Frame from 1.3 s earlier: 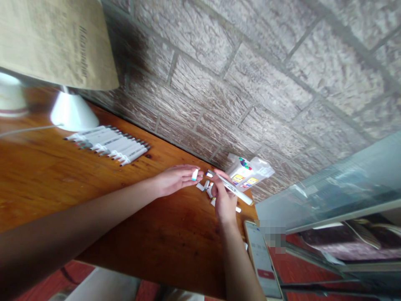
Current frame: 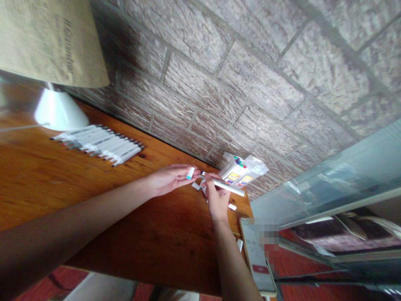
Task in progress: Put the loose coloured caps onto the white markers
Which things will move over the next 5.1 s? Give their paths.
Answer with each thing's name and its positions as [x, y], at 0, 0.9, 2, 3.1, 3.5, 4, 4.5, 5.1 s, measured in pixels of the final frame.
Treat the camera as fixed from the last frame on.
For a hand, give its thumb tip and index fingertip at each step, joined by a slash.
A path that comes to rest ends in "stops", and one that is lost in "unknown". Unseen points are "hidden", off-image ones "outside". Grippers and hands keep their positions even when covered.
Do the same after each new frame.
white marker: [226, 186] [222, 187] [180, 190] [179, 191] hidden hidden hidden hidden
left hand: [191, 170]/[196, 169] [192, 169]/[195, 169] [197, 172]/[193, 170] [197, 174]/[194, 177] [195, 187]/[195, 190] stops
right hand: [206, 174]/[205, 175] [204, 173]/[202, 174] [183, 194]/[181, 185] [185, 185]/[183, 191] [180, 198]/[182, 205] [179, 195]/[180, 202] stops

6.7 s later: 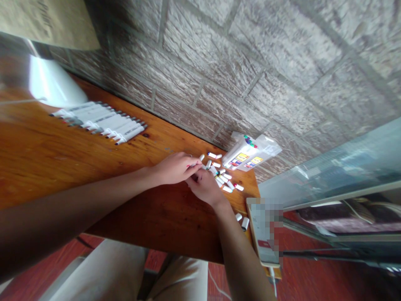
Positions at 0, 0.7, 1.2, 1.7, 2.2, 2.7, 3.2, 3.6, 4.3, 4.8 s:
left hand: [201, 166]/[199, 170] [201, 167]/[199, 170] [200, 167]/[199, 169] [200, 167]/[200, 169] [200, 167]/[199, 168] [191, 171]/[192, 171] [193, 169]/[195, 170] stops

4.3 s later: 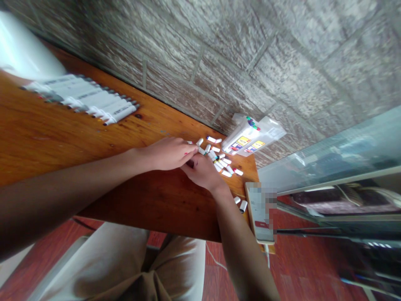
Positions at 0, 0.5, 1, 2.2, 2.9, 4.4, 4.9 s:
left hand: [195, 151]/[194, 153] [194, 152]/[193, 153] [187, 162]/[189, 160] [207, 148]/[208, 139] [210, 149]/[208, 140] [208, 145]/[203, 147] [208, 145]/[200, 148]
right hand: [180, 163]/[184, 169] [180, 164]/[185, 171] [181, 168]/[182, 171] [196, 148]/[193, 149] [192, 145]/[192, 144] [195, 146]/[196, 138] [195, 147]/[196, 137]

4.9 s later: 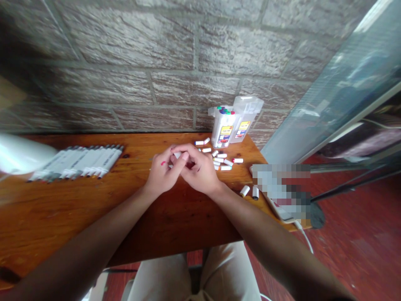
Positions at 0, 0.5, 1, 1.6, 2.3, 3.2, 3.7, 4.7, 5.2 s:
white cap with teal end: [177, 155] [178, 153] [179, 153] [179, 154] [188, 162] [183, 159] stops
left hand: [186, 153]/[184, 158] [186, 153]/[185, 159] [187, 153]/[185, 159] [187, 153]/[186, 159] [187, 153]/[184, 174] [191, 157]/[187, 165] [191, 156]/[186, 165] [191, 157]/[186, 166] [193, 162]/[183, 176]
right hand: [176, 161]/[172, 152] [177, 161]/[173, 152] [178, 162]/[173, 154] [179, 161]/[174, 155] [188, 160]/[185, 159] [180, 163]/[181, 159] [180, 163]/[181, 159] [182, 164]/[182, 159] [191, 168]/[186, 164]

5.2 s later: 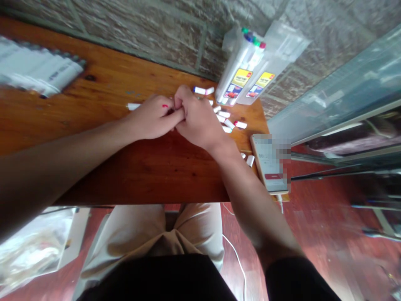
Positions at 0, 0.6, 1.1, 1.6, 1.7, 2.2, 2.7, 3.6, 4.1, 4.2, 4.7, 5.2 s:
left hand: [185, 111]/[171, 124] [187, 100]/[170, 116] [187, 99]/[170, 115] [187, 100]/[172, 115] [186, 99]/[173, 116] [186, 98]/[172, 115] [184, 108]/[178, 123] [183, 108]/[179, 123] [183, 108]/[179, 122] [183, 108]/[178, 123] [184, 107]/[170, 121] [183, 108]/[170, 122]
right hand: [182, 118]/[177, 110] [170, 107]/[172, 103] [169, 105]/[172, 101] [169, 103]/[173, 100] [169, 103]/[172, 100] [168, 103]/[172, 100] [180, 116]/[177, 109] [178, 116]/[177, 109] [179, 117]/[177, 110] [179, 117]/[175, 109] [180, 118]/[174, 109] [178, 117]/[178, 109]

